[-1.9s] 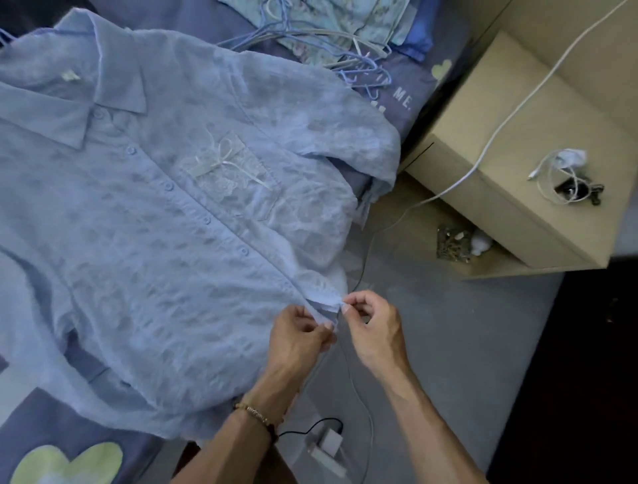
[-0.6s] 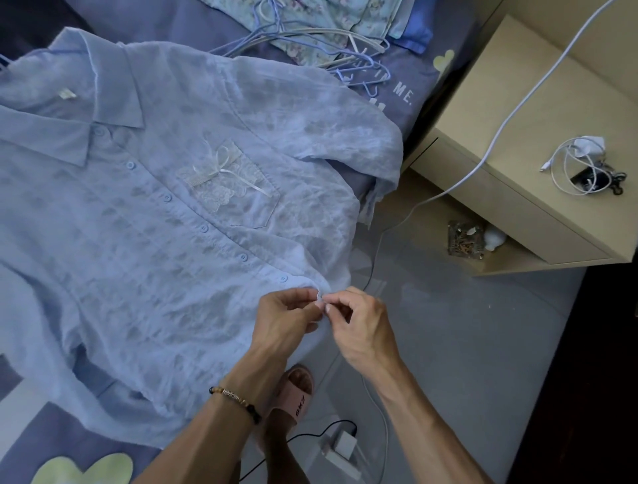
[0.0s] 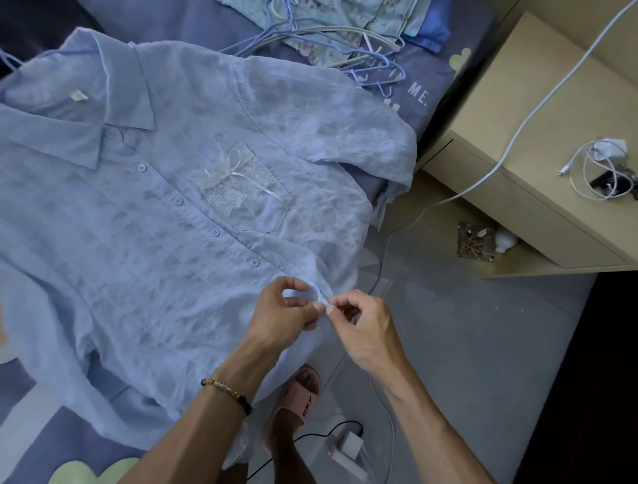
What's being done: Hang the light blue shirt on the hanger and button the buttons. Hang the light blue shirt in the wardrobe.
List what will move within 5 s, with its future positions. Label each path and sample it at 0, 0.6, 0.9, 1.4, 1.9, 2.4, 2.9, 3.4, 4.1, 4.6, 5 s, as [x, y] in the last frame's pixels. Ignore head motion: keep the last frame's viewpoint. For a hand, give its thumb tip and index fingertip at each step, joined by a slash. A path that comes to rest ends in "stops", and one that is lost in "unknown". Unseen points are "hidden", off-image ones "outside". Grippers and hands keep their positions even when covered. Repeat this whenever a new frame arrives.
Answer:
light blue shirt: [194, 220] [190, 221] [189, 218] [184, 229] [140, 176] outside hidden hidden hidden hidden hidden
light blue wire hanger: [10, 60] [10, 60] [10, 60] [10, 60] [30, 70] outside hidden hidden hidden hidden hidden
left hand: [320, 306]/[310, 294] [297, 287]/[303, 287] [279, 273]/[289, 274] [133, 198]/[125, 184] [15, 118]/[15, 129] outside unknown
right hand: [328, 306]/[327, 314] [299, 317]/[305, 315] [339, 306]/[354, 319] [177, 195]/[187, 186] [58, 79]/[70, 51] outside unknown

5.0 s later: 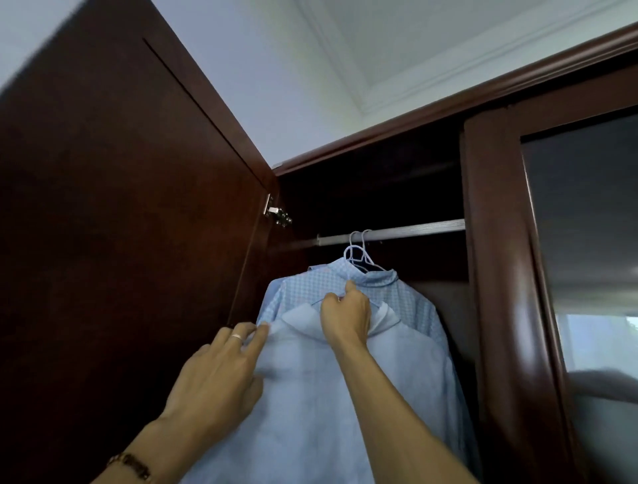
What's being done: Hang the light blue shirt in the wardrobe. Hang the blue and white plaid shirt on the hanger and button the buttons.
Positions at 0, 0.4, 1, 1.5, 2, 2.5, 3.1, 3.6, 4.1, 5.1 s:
light blue shirt: [324, 419] [346, 328] [342, 347] [369, 459] [369, 459] hidden hidden hidden hidden hidden
light blue wire hanger: [349, 279] [367, 236] [371, 256] [375, 266] hidden hidden hidden hidden hidden hidden
left hand: [249, 410]/[256, 344] [314, 296]/[318, 263] [312, 312]/[310, 281] [164, 457]/[149, 400] unknown
right hand: [331, 296]/[347, 278] [355, 239]/[356, 241] [357, 259]/[367, 256] [226, 380]/[254, 332] unknown

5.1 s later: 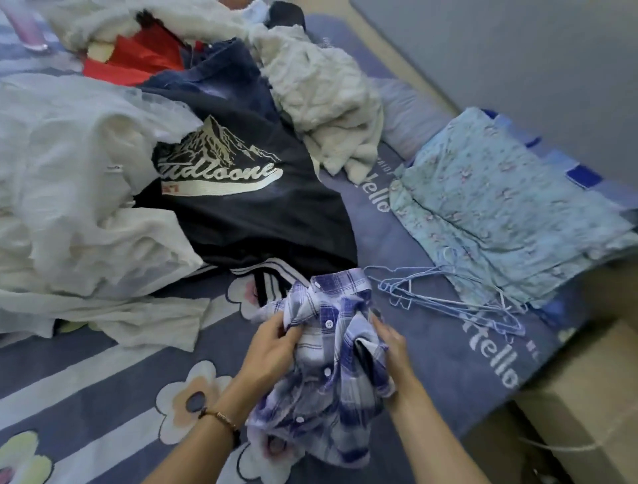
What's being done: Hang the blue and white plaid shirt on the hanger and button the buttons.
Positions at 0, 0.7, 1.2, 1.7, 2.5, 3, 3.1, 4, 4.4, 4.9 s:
blue and white plaid shirt: [324, 364] [376, 332] [426, 314] [549, 321] [464, 269] [384, 293] [401, 275] outside outside hidden
light blue wire hanger: [434, 271] [446, 257] [530, 261] outside outside outside outside hidden hidden hidden
bunch of wire hangers: [459, 299] [459, 299] [474, 300] [540, 313] [516, 322] [493, 355] stops
left hand: [299, 323]/[301, 333] [364, 314]/[363, 296] [412, 274]/[414, 275] [507, 262]/[509, 270] [421, 204]/[422, 197] [375, 211]/[400, 181] [366, 170]/[393, 151] [571, 32]/outside outside outside
right hand: [363, 312]/[358, 321] [423, 268]/[430, 269] [492, 288]/[514, 272] outside/[618, 254] outside/[607, 155] [614, 107]/[595, 109] [598, 86]/[564, 102] outside outside [634, 188]/outside

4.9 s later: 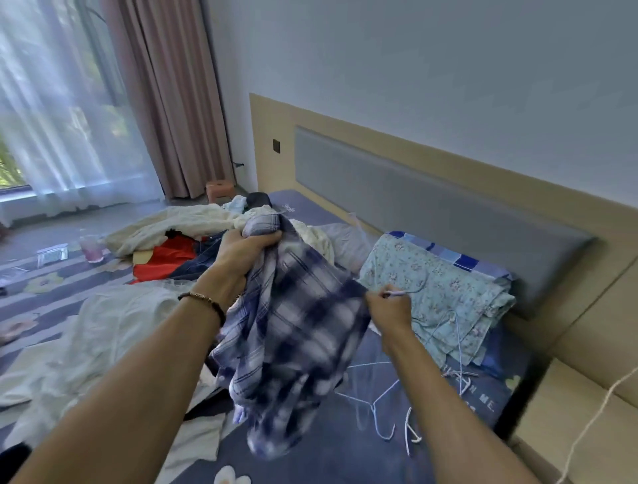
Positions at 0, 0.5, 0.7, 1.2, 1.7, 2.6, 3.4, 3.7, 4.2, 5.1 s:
blue and white plaid shirt: [289, 329] [311, 352] [313, 345] [310, 337] [298, 345] [308, 345] [318, 325] [323, 333] [296, 371] [303, 361]
light blue wire hanger: [377, 294] [407, 276] [414, 268] [395, 287] [346, 263] [365, 249] [417, 242] [438, 256] [340, 265] [339, 282]
left hand: [282, 235]/[276, 232] [242, 258]/[243, 262] [243, 269]/[244, 263] [273, 238]/[273, 226] [290, 266]/[305, 246] [295, 270]/[302, 269] [276, 264]/[272, 275] [263, 250]/[264, 265] [319, 267]/[307, 267] [330, 241]/[330, 250]
right hand: [368, 299]/[378, 301] [403, 265]/[412, 266] [406, 259]/[412, 261] [388, 280]/[393, 284] [338, 264]/[328, 264] [328, 257]/[348, 249] [400, 227]/[414, 230] [430, 240]/[435, 248] [321, 271]/[340, 268] [310, 284]/[325, 266]

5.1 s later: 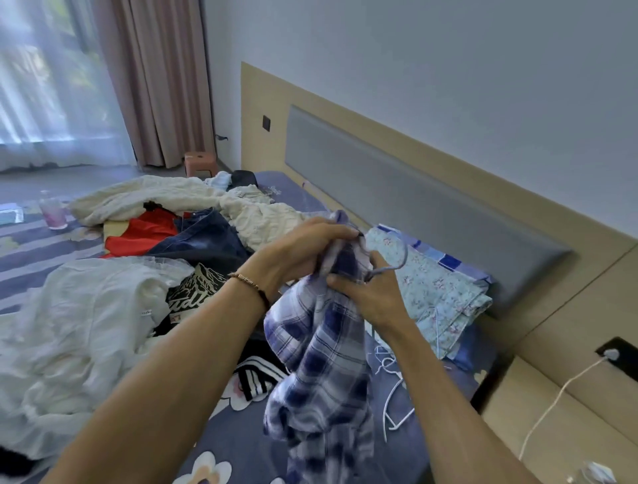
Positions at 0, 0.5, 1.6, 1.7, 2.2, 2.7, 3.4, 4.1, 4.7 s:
blue and white plaid shirt: [321, 359] [347, 321] [325, 362] [325, 356] [286, 385] [331, 368] [318, 331] [323, 336] [329, 359]
light blue wire hanger: [359, 279] [409, 244] [391, 268] [388, 270] [397, 313] [379, 307] [387, 291] [316, 256] [334, 258]
left hand: [357, 237]/[358, 248] [317, 305]/[329, 283] [326, 259]/[329, 253] [333, 245]/[317, 261] [273, 252]/[271, 269] [375, 239]/[371, 259] [366, 238]/[348, 244] [256, 245]/[253, 248] [288, 253]/[280, 268]
right hand: [330, 280]/[344, 261] [392, 230]/[383, 224] [379, 273]/[378, 274] [373, 269]/[374, 276] [390, 297]/[387, 315] [374, 287]/[371, 294] [372, 284]/[372, 281] [429, 291]/[428, 297] [364, 282]/[367, 278]

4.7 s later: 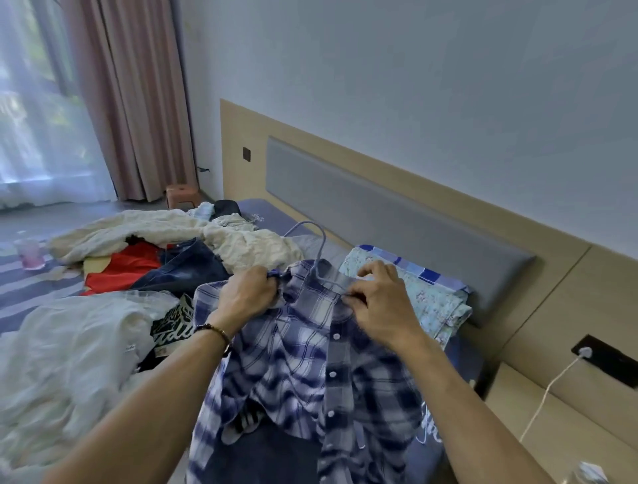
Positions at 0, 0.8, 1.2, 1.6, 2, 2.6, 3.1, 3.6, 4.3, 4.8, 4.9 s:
blue and white plaid shirt: [314, 374] [332, 391] [342, 396] [338, 394] [339, 396] [407, 468] outside outside [271, 480] outside outside
light blue wire hanger: [313, 277] [361, 281] [354, 278] [347, 276] [338, 277] [378, 319] [452, 326] [288, 387] [225, 409] stops
left hand: [270, 275]/[264, 291] [325, 299]/[325, 307] [335, 303]/[339, 303] [334, 309]/[336, 310] [332, 303]/[333, 307] [358, 335]/[360, 346] [436, 379]/[424, 407] [272, 427]/[271, 442] [245, 441]/[235, 443] [257, 454]/[238, 461] [255, 453]/[239, 461]
right hand: [342, 297]/[345, 294] [348, 294]/[352, 309] [341, 296]/[341, 307] [341, 295]/[337, 309] [337, 302]/[339, 315] [398, 348]/[391, 365] [533, 342]/[520, 344] [338, 383]/[324, 370] [268, 436]/[264, 436] [258, 448]/[259, 451] [257, 449]/[259, 451]

